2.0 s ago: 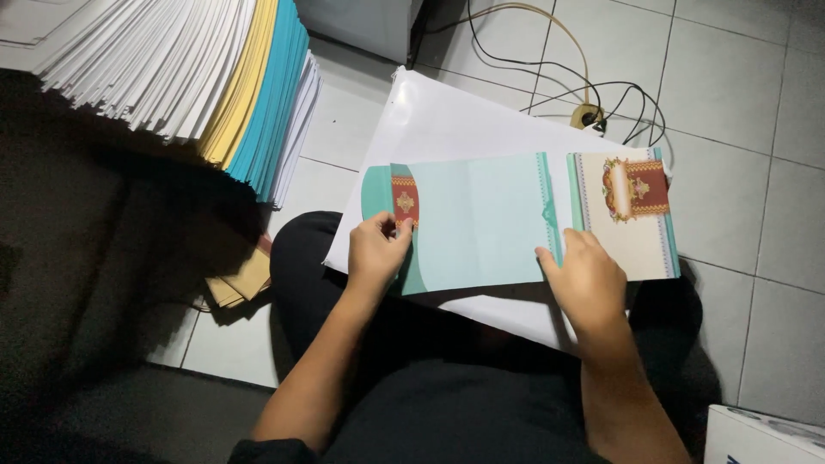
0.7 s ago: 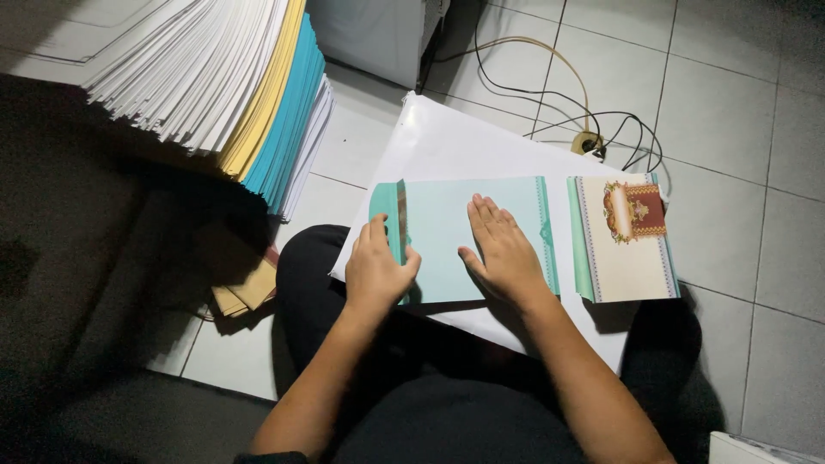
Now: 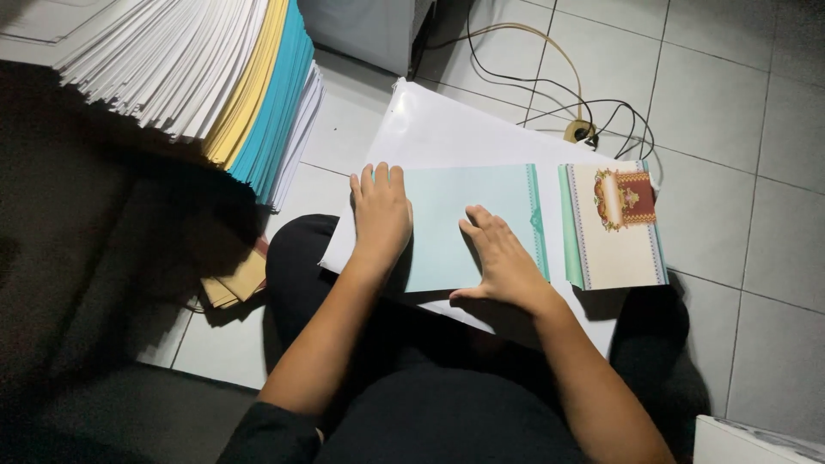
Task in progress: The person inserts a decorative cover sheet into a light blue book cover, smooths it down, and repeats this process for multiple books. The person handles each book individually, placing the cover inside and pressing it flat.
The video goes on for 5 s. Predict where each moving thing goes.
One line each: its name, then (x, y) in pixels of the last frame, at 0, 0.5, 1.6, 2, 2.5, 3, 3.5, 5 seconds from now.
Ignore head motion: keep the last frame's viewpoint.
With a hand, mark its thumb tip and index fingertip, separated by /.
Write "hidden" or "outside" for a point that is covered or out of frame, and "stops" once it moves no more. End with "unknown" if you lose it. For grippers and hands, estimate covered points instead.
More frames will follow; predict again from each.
left hand: (395, 199)/(397, 178) (419, 197)/(403, 175) (430, 208)/(411, 174) (440, 214)/(408, 178) (439, 214)/(406, 178) (443, 219)/(420, 178) (443, 216)/(422, 178) (424, 214)/(403, 180)
right hand: (450, 301)/(459, 223) (429, 219)/(453, 178) (464, 207)/(491, 170) (463, 228)/(472, 188) (441, 201)/(453, 163) (461, 236)/(477, 199) (464, 224)/(480, 189) (498, 226)/(498, 198)

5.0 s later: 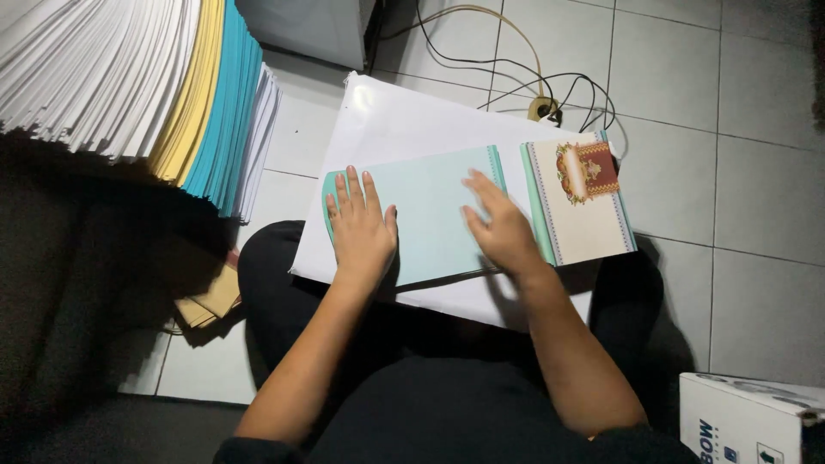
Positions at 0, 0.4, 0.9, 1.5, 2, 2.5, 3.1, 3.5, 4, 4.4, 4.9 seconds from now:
teal and cream folding card: (579, 200) (578, 198) (580, 183) (428, 224) (444, 222) (440, 219) (437, 218) (437, 218) (432, 219) stops
left hand: (391, 208)/(366, 176) (396, 220)/(390, 197) (404, 225)/(412, 212) (400, 238)/(412, 238) (388, 227)/(385, 249) (374, 228)/(374, 248) (371, 227)/(373, 245) (369, 225)/(366, 239) (350, 237)/(330, 200) (344, 210)/(354, 198) (361, 208)/(362, 180)
right hand: (466, 212)/(463, 183) (529, 212)/(555, 205) (603, 194)/(603, 206) (451, 221)/(462, 194) (510, 229)/(517, 193) (444, 227)/(444, 193) (433, 223)/(439, 185) (434, 223)/(428, 186) (434, 224)/(429, 186) (432, 235)/(432, 204) (435, 293)/(428, 212)

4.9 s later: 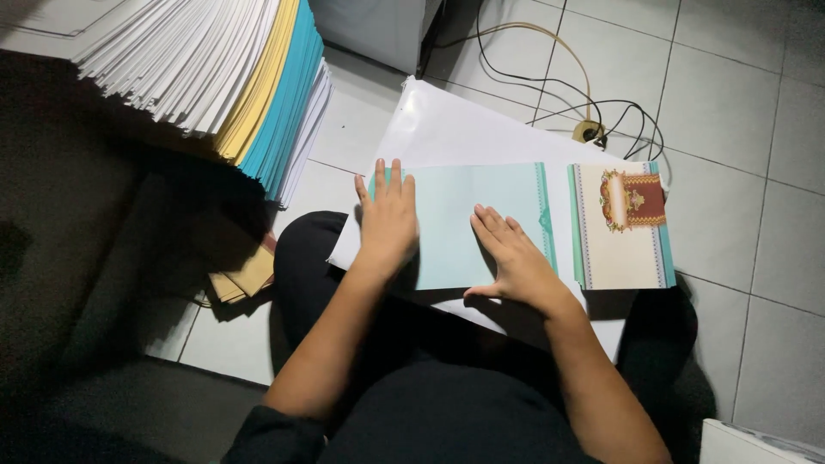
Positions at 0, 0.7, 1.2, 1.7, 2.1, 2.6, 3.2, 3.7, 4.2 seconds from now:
left hand: (405, 206)/(409, 179) (441, 213)/(414, 176) (439, 212)/(417, 174) (451, 195)/(474, 165) (416, 216)/(387, 183) (410, 215)/(382, 186) (418, 214)/(397, 179) (435, 210)/(401, 172) (416, 214)/(416, 188)
right hand: (466, 298)/(470, 218) (455, 225)/(467, 186) (458, 229)/(466, 187) (479, 292)/(475, 235) (480, 295)/(478, 235) (481, 252)/(527, 213) (447, 205)/(459, 169) (446, 243)/(463, 202) (559, 215)/(560, 216)

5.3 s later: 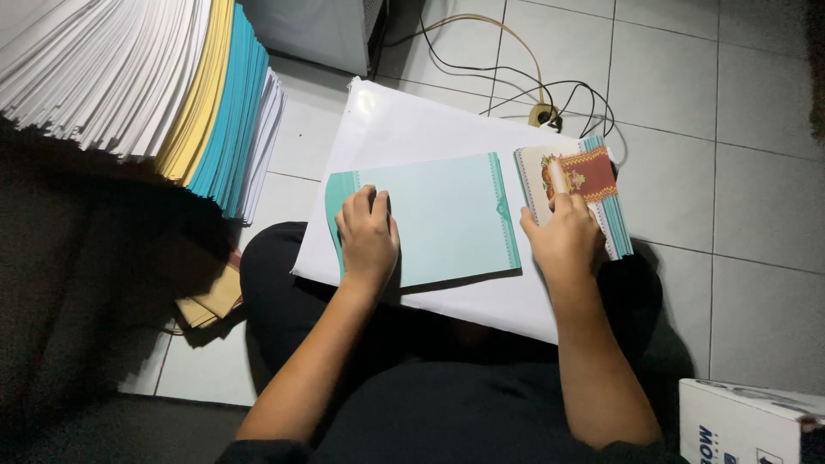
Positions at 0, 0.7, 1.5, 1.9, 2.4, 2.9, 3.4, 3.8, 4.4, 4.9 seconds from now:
teal and cream folding card: (575, 204) (576, 203) (435, 233) (437, 247) (437, 229) (438, 225) (437, 224) (437, 223) (429, 223) (428, 223)
left hand: (385, 217)/(384, 197) (385, 215)/(384, 196) (416, 236)/(422, 244) (431, 253)/(425, 265) (379, 233)/(377, 235) (381, 226)/(375, 228) (378, 221)/(373, 224) (380, 225)/(360, 216) (349, 234)/(338, 202) (349, 200)/(341, 172)
right hand: (523, 211)/(546, 208) (542, 189)/(554, 201) (435, 240)/(470, 193) (432, 282)/(434, 233) (483, 239)/(519, 187) (431, 241)/(442, 199) (428, 241)/(438, 199) (430, 242)/(433, 202) (420, 262)/(433, 201) (421, 294)/(418, 213)

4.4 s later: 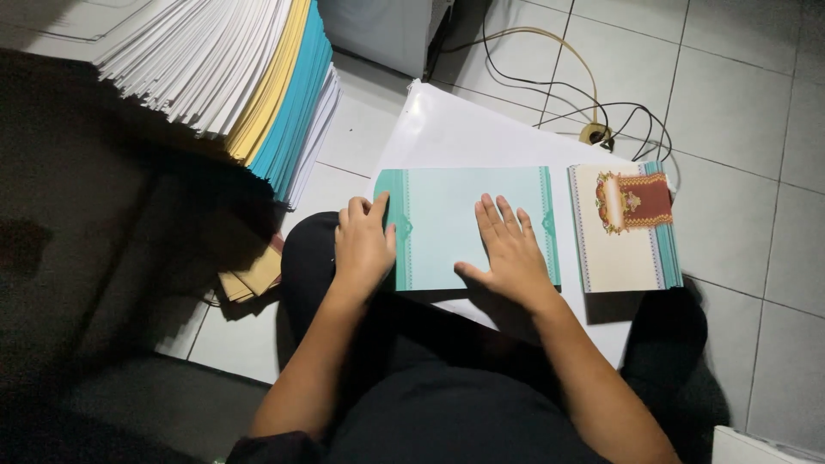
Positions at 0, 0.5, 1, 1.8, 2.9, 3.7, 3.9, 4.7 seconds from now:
teal and cream folding card: (623, 227) (623, 227) (623, 227) (623, 227) (623, 227) (644, 251) (668, 236) (423, 268)
left hand: (390, 229)/(383, 197) (394, 196)/(390, 168) (417, 213)/(416, 186) (454, 207)/(424, 168) (452, 211)/(442, 176) (448, 211)/(438, 179) (440, 212)/(442, 196) (435, 238)/(446, 244)
right hand: (456, 265)/(476, 207) (453, 297)/(461, 217) (454, 295)/(465, 214) (463, 258)/(465, 220) (460, 216)/(472, 177) (587, 236)/(599, 242) (654, 234)/(658, 248) (486, 259)/(448, 234)

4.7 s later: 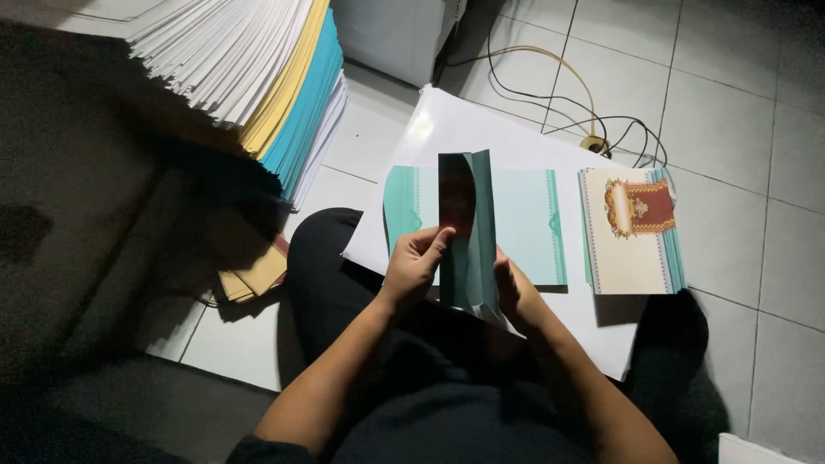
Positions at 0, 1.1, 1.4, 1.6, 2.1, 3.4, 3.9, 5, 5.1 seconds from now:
teal and cream folding card: (469, 232) (487, 230) (486, 229) (485, 228) (483, 227) stops
left hand: (451, 234)/(461, 241) (424, 225)/(420, 231) (425, 223)/(420, 229) (425, 224)/(419, 230) (447, 249)/(407, 203) (460, 216)/(431, 179) (460, 219)/(443, 179) (458, 218)/(441, 177) (455, 226)/(446, 187)
right hand: (507, 250)/(463, 231) (477, 232)/(491, 196) (480, 228)/(490, 193) (484, 228)/(491, 192) (491, 234)/(481, 196) (467, 265)/(483, 218) (507, 199)/(539, 173) (469, 227)/(476, 189) (466, 221)/(474, 184)

